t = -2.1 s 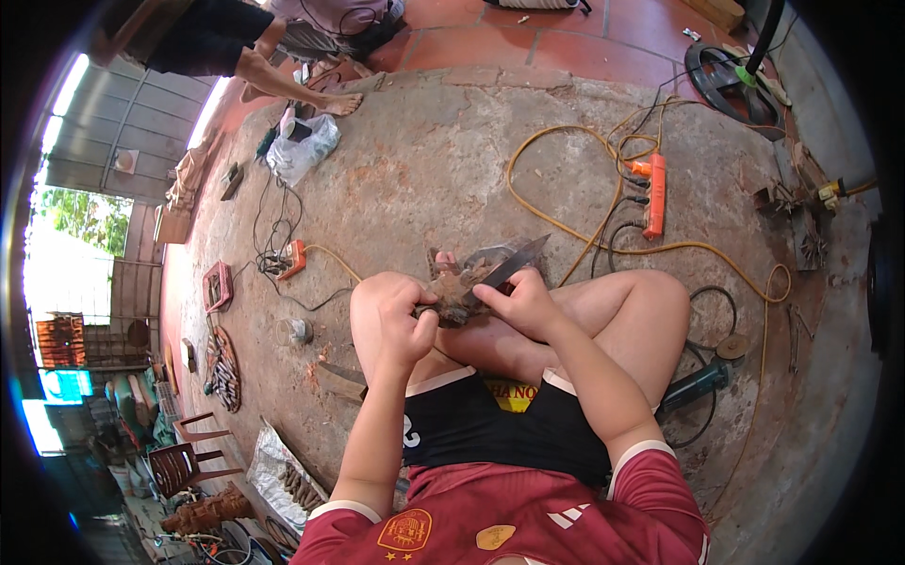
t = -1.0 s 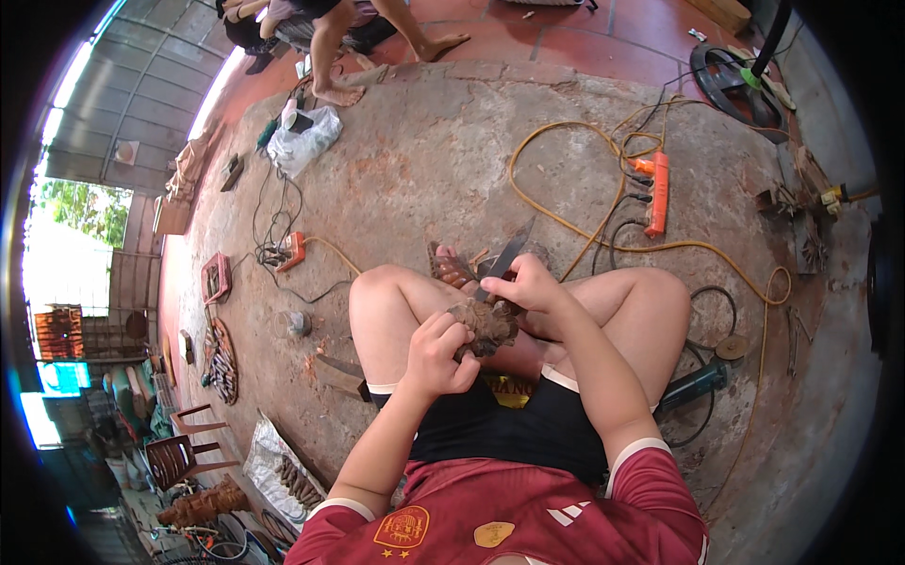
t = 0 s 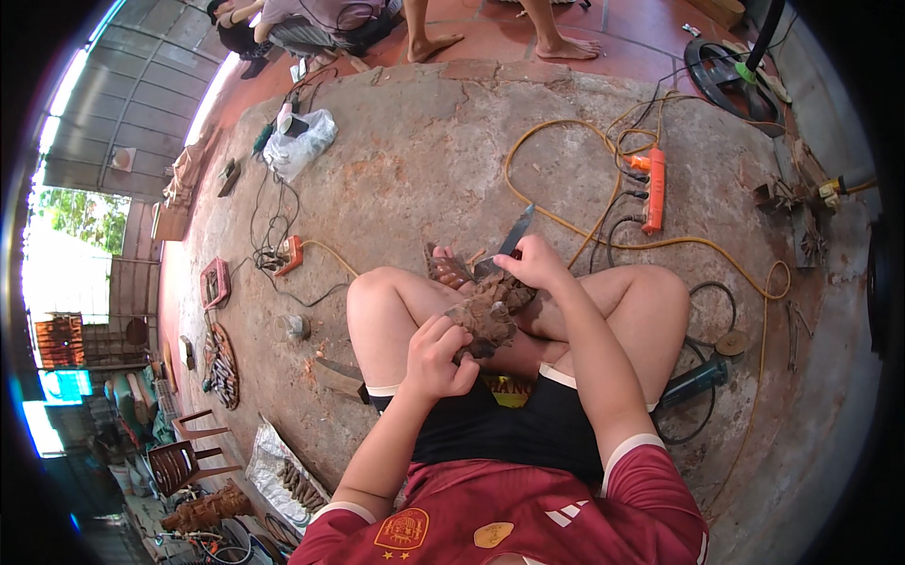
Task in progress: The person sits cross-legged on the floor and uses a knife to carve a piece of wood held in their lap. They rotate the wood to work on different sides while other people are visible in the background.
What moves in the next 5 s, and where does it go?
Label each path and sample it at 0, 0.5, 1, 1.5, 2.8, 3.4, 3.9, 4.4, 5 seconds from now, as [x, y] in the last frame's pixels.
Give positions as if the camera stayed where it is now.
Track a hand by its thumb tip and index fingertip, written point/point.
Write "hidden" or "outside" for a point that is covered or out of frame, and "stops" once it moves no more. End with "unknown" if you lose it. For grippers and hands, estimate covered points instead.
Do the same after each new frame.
flat steel carving knife: [513, 239] [514, 242] [513, 241] [522, 237] [533, 233] [520, 245] [517, 245] [534, 233] [535, 230]
right hand: [499, 260]/[511, 262] [500, 255]/[513, 251] [500, 260]/[508, 261] [508, 254]/[516, 253] [518, 252]/[526, 252] [508, 257]/[514, 257] [505, 264]/[509, 264] [516, 251]/[525, 254] [517, 249]/[525, 251]

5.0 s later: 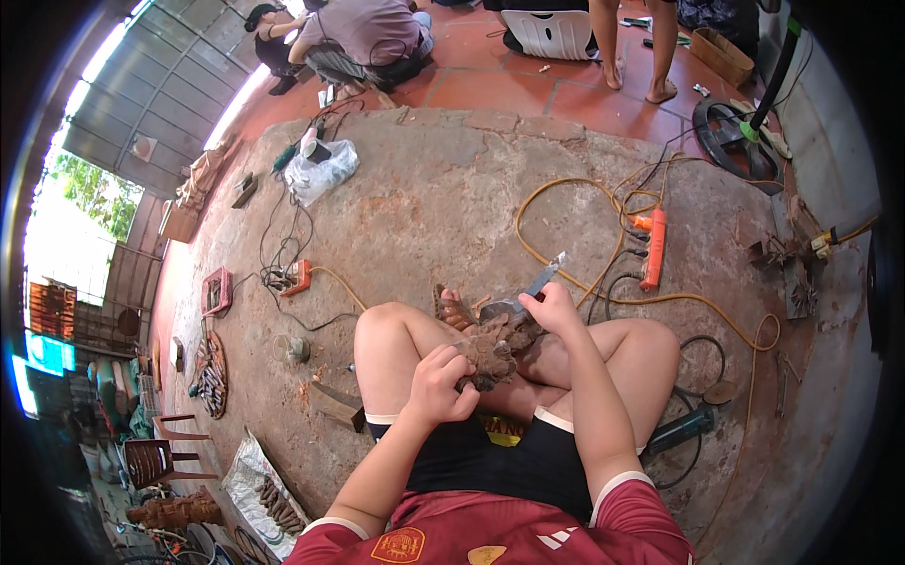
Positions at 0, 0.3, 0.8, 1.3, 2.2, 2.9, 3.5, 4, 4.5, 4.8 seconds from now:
left hand: [466, 384]/[466, 373] [466, 384]/[466, 374] [464, 384]/[463, 372] [465, 377]/[465, 366] [464, 374]/[461, 366] [456, 362]/[454, 354] stops

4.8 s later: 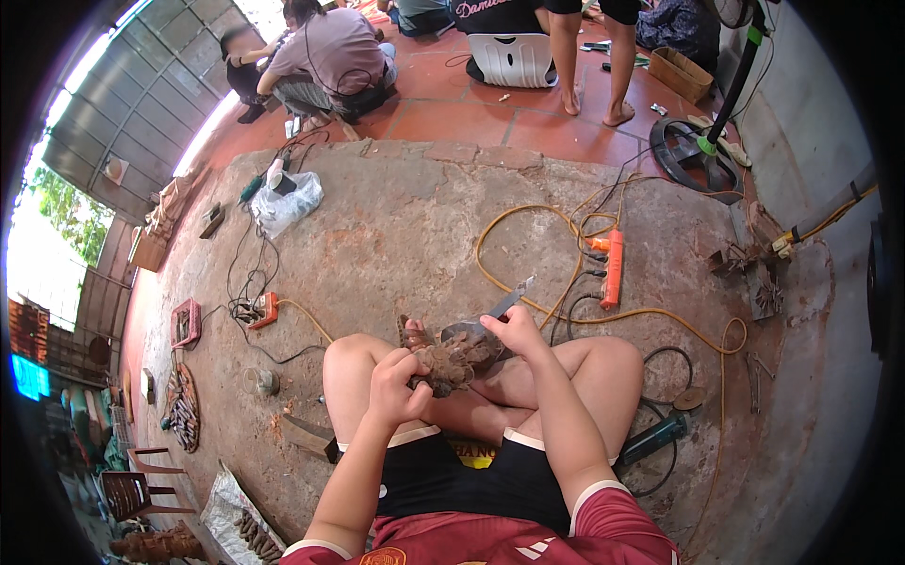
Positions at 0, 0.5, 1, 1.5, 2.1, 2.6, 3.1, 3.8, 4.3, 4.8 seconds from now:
flat steel carving knife: [502, 307] [505, 303] [506, 303] [505, 302] [510, 303] [497, 320] [500, 323] [498, 332] [508, 328] [485, 320]
left hand: [422, 383]/[418, 375] [420, 374]/[419, 367] [421, 367]/[422, 360] [421, 370]/[421, 363] [426, 370]/[423, 363] [420, 375]/[419, 366] [421, 373]/[422, 366] [421, 372]/[422, 366] [428, 375]/[428, 367] [448, 398]/[446, 389]
right hand: [482, 319]/[487, 325] [481, 318]/[486, 324] [480, 318]/[486, 326] [481, 317]/[485, 325] [485, 318]/[490, 324] [470, 335]/[469, 339] [470, 344]/[475, 346] [470, 351]/[477, 348] [476, 337]/[481, 338] [468, 341]/[471, 336]

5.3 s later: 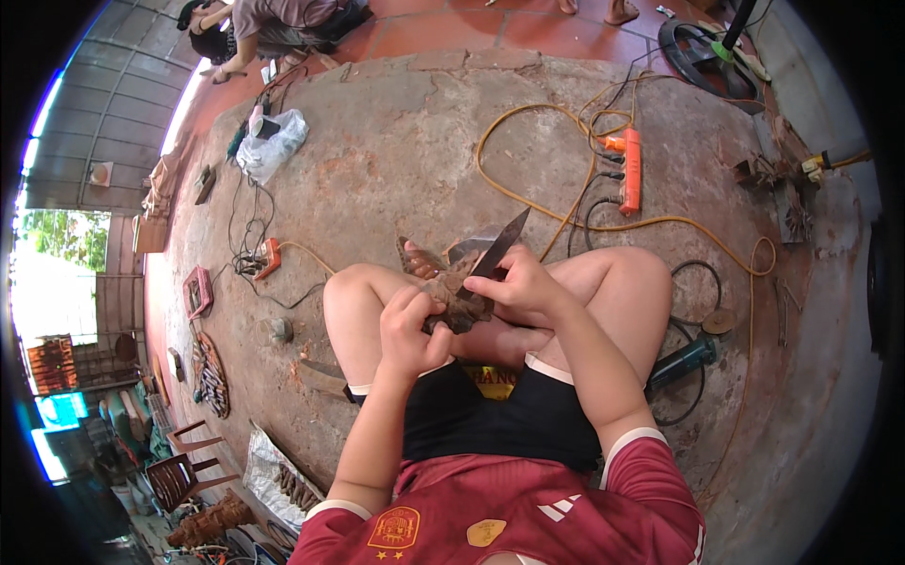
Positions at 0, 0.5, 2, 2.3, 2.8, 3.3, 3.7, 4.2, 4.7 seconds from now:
rough brown piece of wood: [460, 292] [447, 287] [455, 275] [461, 269] [461, 273] [455, 282] [463, 291] [457, 297] [449, 295]
flat steel carving knife: [496, 251] [476, 263] [525, 216] [543, 202] [541, 209] [530, 221] [501, 245] [499, 249] [484, 262]
left hand: [437, 323]/[433, 313] [424, 311]/[420, 304] [420, 300]/[418, 293] [424, 290]/[422, 284] [426, 298]/[422, 291] [426, 307]/[422, 300] [449, 322]/[443, 311] [433, 328]/[427, 318] [428, 319]/[418, 311]
right hand: [470, 284]/[475, 281] [450, 283]/[466, 291] [503, 237]/[506, 242] [519, 223]/[534, 221] [547, 204]/[533, 193] [545, 209]/[537, 204] [516, 226]/[509, 221] [477, 268]/[477, 264] [460, 280]/[464, 274]

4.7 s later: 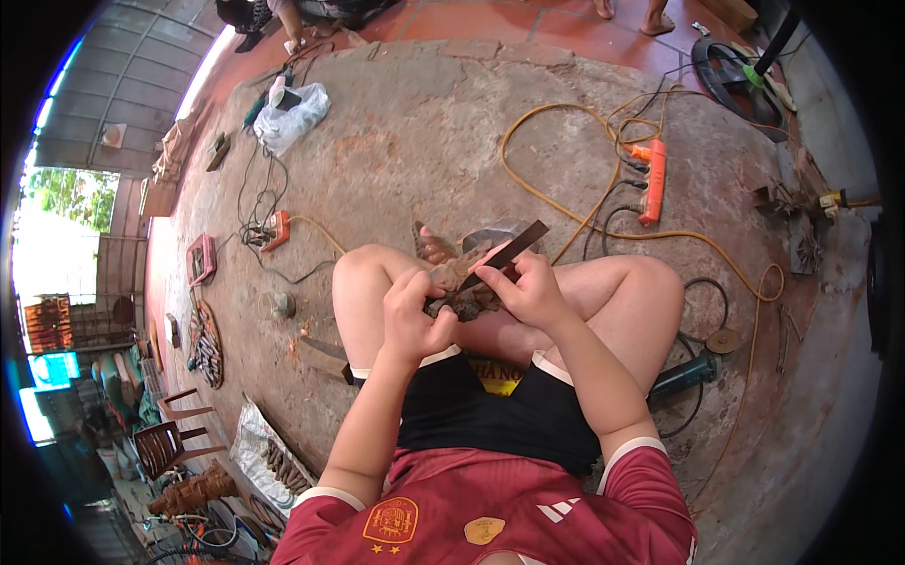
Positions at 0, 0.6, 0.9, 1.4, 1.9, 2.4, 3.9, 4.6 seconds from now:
flat steel carving knife: [503, 256] [519, 243] [520, 244] [511, 252] stops
right hand: [478, 271]/[482, 265] [492, 253]/[494, 251] stops

